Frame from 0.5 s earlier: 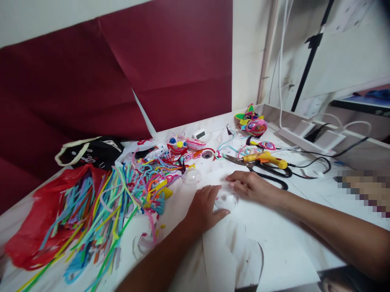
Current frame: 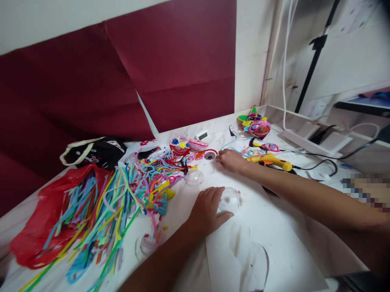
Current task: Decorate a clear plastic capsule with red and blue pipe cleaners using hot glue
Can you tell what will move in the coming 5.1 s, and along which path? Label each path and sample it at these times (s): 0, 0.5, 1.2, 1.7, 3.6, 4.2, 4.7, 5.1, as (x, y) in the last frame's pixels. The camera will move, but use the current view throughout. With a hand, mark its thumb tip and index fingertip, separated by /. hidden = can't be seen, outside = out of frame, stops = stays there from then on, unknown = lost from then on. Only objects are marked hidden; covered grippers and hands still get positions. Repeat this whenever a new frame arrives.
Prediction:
red pipe cleaner: (209, 150) (210, 150) (213, 151) (217, 148) (222, 165) (235, 158) (244, 171) (241, 170)
left hand: (232, 215)/(225, 191) (232, 216)/(226, 191) (232, 215)/(226, 191) (215, 189)/(214, 176) (219, 132)/(219, 132) (223, 161)/(225, 159) (236, 174)/(238, 174) (233, 172)/(234, 176)

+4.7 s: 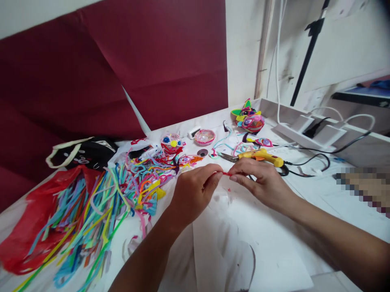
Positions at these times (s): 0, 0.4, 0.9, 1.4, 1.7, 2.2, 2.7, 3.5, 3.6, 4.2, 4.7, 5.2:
red pipe cleaner: (224, 174) (224, 173) (226, 168) (224, 164) (222, 165) (218, 163) (221, 165) (220, 171) (220, 170) (222, 170) (217, 172) (219, 172)
left hand: (220, 175)/(223, 174) (218, 173)/(220, 176) (220, 171)/(218, 174) (221, 170)/(218, 175) (215, 170)/(214, 174) (212, 168)/(211, 172) (219, 170)/(218, 175) (216, 173)/(215, 177) (217, 172)/(216, 176) (221, 172)/(220, 176) (218, 173)/(219, 175) (218, 172)/(218, 175)
right hand: (233, 177)/(229, 178) (233, 177)/(231, 178) (234, 168)/(236, 171) (233, 158)/(230, 163) (230, 166)/(227, 165) (229, 162)/(229, 165) (228, 161)/(224, 165) (230, 173)/(226, 175) (230, 173)/(227, 175) (224, 171)/(225, 170) (222, 174)/(221, 171) (224, 172)/(225, 173)

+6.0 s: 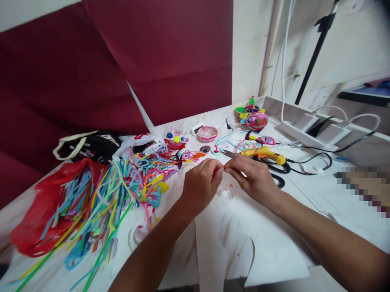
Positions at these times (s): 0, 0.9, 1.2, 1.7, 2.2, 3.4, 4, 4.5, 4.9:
red pipe cleaner: (222, 168) (215, 164) (208, 165) (210, 158) (209, 157) (209, 156) (209, 160) (216, 178) (218, 186)
left hand: (221, 169)/(221, 172) (214, 164)/(214, 167) (205, 165)/(208, 168) (209, 159)/(208, 162) (208, 160)/(208, 163) (209, 159)/(209, 160) (206, 161)/(208, 166) (210, 177)/(216, 177) (212, 190)/(219, 184)
right hand: (228, 171)/(224, 172) (217, 166)/(218, 168) (212, 169)/(212, 171) (210, 159)/(214, 161) (210, 159)/(212, 161) (211, 156)/(212, 158) (208, 161)/(212, 162) (217, 182)/(218, 179) (222, 188)/(221, 188)

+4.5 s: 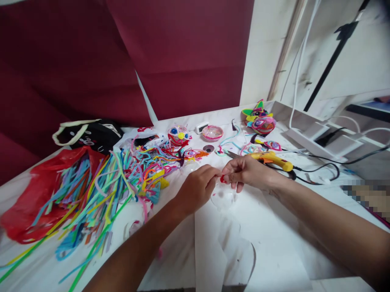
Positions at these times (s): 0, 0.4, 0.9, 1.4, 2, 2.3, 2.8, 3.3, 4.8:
red pipe cleaner: (222, 178) (222, 188) stops
left hand: (216, 178)/(222, 178) (216, 191)/(223, 186) (220, 193)/(223, 188) stops
right hand: (223, 184)/(224, 180) (227, 190)/(225, 190) (228, 188)/(225, 190) (232, 189)/(231, 192) (233, 194)/(232, 198) (235, 195)/(233, 198) (247, 195)/(241, 198) (232, 194)/(229, 197) (231, 193)/(231, 197)

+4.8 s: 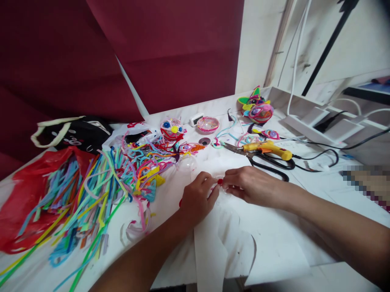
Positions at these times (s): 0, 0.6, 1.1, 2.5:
yellow hot glue gun: (270, 148) (270, 148) (270, 148) (277, 144)
left hand: (216, 186)/(219, 183) (217, 187)/(219, 185) (218, 187)/(221, 184) (221, 190)/(227, 185)
right hand: (230, 187)/(229, 191) (227, 190)/(228, 192) (248, 181)/(246, 185) (256, 148)/(253, 151)

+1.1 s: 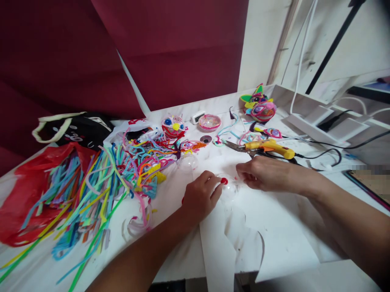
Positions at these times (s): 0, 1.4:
yellow hot glue gun: (272, 146) (280, 142)
right hand: (250, 179)/(248, 183) (259, 146)/(255, 149)

